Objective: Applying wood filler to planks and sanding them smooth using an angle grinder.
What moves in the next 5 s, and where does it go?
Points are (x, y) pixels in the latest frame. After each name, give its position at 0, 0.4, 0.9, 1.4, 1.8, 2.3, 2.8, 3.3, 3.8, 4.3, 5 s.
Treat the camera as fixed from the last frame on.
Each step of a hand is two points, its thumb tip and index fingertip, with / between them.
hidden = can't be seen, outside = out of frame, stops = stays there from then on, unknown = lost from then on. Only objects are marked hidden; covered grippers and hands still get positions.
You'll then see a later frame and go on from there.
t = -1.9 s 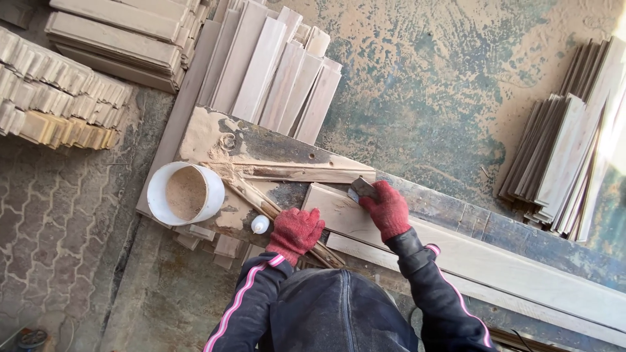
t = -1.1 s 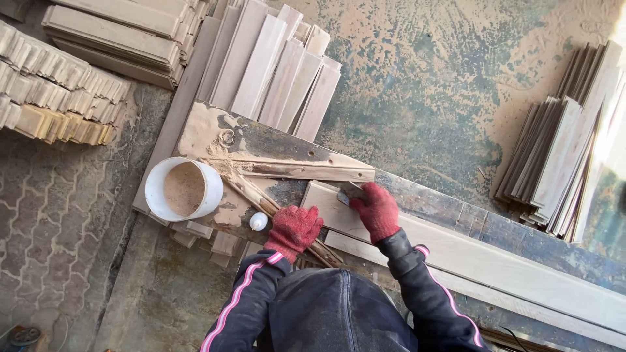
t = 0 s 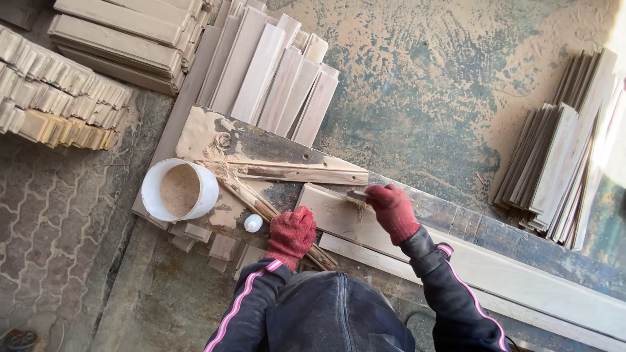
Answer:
flat metal scraper blade: (359, 196) (351, 193) (354, 197) (342, 198) (351, 197) (338, 194) (368, 205) (355, 202) (358, 202) stops
right hand: (364, 198)/(365, 193) (354, 203)/(359, 192) (359, 200)/(363, 198) (352, 200)/(357, 202) (361, 200)/(363, 202) (351, 195)/(343, 196) (371, 207)/(370, 203) (359, 205)/(360, 202) (359, 200)/(361, 201) (361, 207)/(358, 205) (354, 212)/(364, 208)

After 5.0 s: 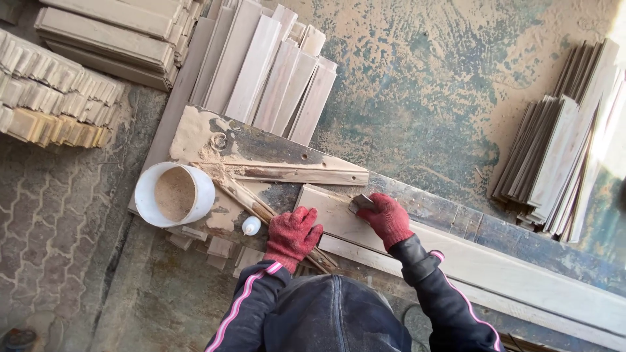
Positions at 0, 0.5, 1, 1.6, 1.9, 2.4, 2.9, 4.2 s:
flat metal scraper blade: (360, 203) (345, 195) (352, 198) (329, 195) (383, 204) (334, 197) (344, 192) (348, 198)
right hand: (354, 210)/(364, 206) (342, 204)/(353, 199) (345, 207)/(356, 202) (326, 203)/(337, 196) (369, 213)/(382, 209) (333, 204)/(345, 201) (339, 202)/(350, 197) (346, 204)/(357, 206)

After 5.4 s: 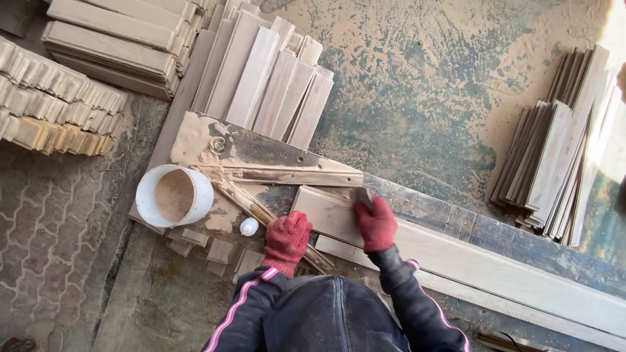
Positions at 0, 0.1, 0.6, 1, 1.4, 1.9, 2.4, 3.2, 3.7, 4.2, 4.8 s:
flat metal scraper blade: (362, 198) (379, 209) (354, 201) (323, 190) (335, 189) (341, 193) (340, 199) (365, 210) (393, 207) (395, 218) (395, 217)
small white glue bottle: (248, 227) (248, 227) (248, 226) (259, 227) (281, 229) (299, 227) (304, 221) (297, 219) (309, 214) (314, 208) (318, 207)
left hand: (311, 222)/(307, 224) (302, 235)/(301, 240) (269, 227)/(239, 213) (279, 225)/(257, 213) (299, 228)/(279, 213) (313, 231)/(302, 211) (313, 229)/(307, 207) (304, 228)/(300, 206) (310, 224)/(314, 204) (310, 217)/(312, 198) (313, 215)/(316, 197)
right hand: (354, 203)/(368, 210) (373, 214)/(380, 217) (352, 207)/(362, 210) (335, 184)/(329, 186) (345, 188)/(340, 189) (350, 192)/(350, 192) (348, 199)/(348, 199) (365, 214)/(371, 209) (389, 214)/(394, 217) (393, 222)/(402, 222) (392, 222)/(403, 221)

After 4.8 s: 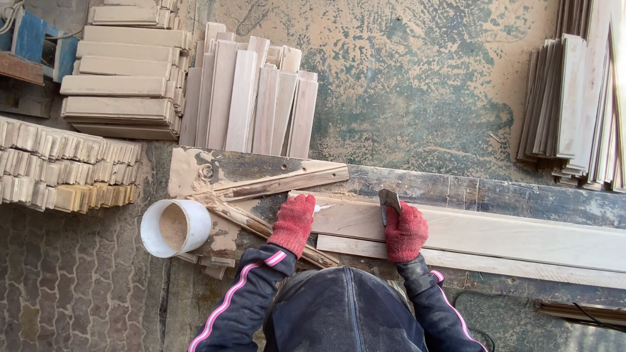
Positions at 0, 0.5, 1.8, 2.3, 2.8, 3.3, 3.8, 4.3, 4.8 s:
flat metal scraper blade: (388, 202) (388, 203) (388, 203) (388, 203) (388, 202) (388, 202) (373, 192) (323, 187) (343, 183)
small white glue bottle: (314, 209) (316, 208) (310, 211) (321, 207) (324, 207) (317, 211) (222, 253) (223, 230) (218, 233)
left hand: (311, 218)/(310, 200) (311, 216)/(310, 202) (304, 219)/(304, 205) (316, 214)/(318, 201) (321, 210)/(320, 200) (321, 220)/(317, 201) (237, 248)/(213, 248) (237, 221)/(215, 226) (288, 239)/(277, 227)
right hand: (387, 208)/(397, 204) (386, 207)/(396, 203) (385, 207)/(396, 203) (385, 206)/(395, 203) (386, 207)/(394, 203) (384, 206)/(394, 203) (375, 198)/(374, 186) (336, 180)/(328, 185) (351, 188)/(347, 179)

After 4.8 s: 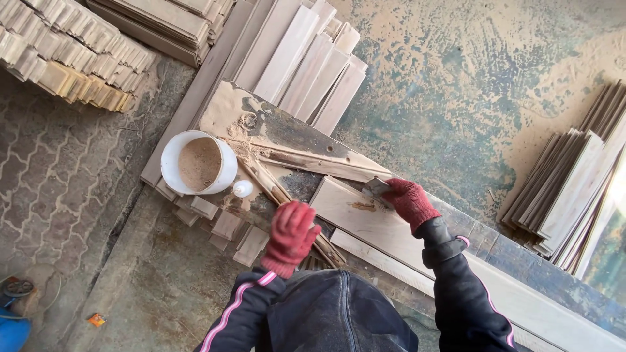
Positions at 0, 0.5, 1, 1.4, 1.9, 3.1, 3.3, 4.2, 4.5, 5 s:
flat metal scraper blade: (377, 188) (365, 199) (322, 135) (225, 126) (289, 121) (384, 192) (368, 198) (368, 198) (380, 199) (377, 197)
left hand: (320, 225)/(312, 208) (335, 220)/(324, 200) (326, 220)/(318, 202) (316, 219)/(309, 201) (321, 220)/(313, 200) (340, 217)/(326, 197) stops
right hand: (383, 196)/(381, 185) (375, 197)/(371, 189) (328, 145)/(329, 129) (239, 125)/(228, 121) (297, 130)/(292, 124) (370, 200)/(383, 198) (359, 206)/(380, 204) (355, 204)/(375, 206) (367, 208)/(385, 207) (369, 204)/(388, 203)

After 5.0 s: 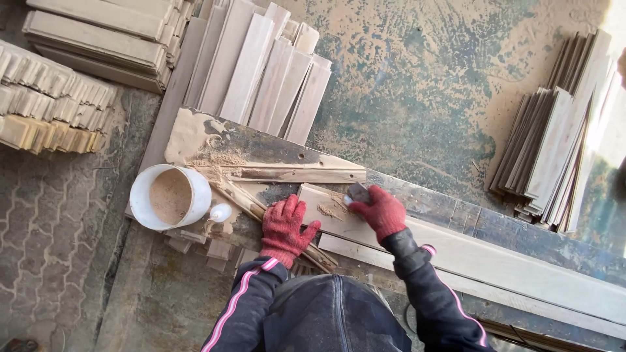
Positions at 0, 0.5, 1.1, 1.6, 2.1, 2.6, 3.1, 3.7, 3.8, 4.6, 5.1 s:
flat metal scraper blade: (356, 195) (359, 195) (366, 195) (330, 200) (351, 221) (335, 216) (375, 212) (336, 194) (357, 199) (355, 200) (367, 199)
left hand: (321, 222)/(305, 200) (321, 221)/(306, 200) (314, 218)/(306, 200) (308, 215)/(304, 200) stops
right hand: (349, 203)/(368, 198) (346, 205)/(368, 201) (355, 207)/(375, 203) (323, 208)/(342, 208) (349, 223)/(360, 218) (338, 214)/(349, 211) (359, 221)/(380, 216) (331, 202)/(351, 200) (347, 207)/(368, 205) (346, 209)/(366, 203) (354, 207)/(376, 205)

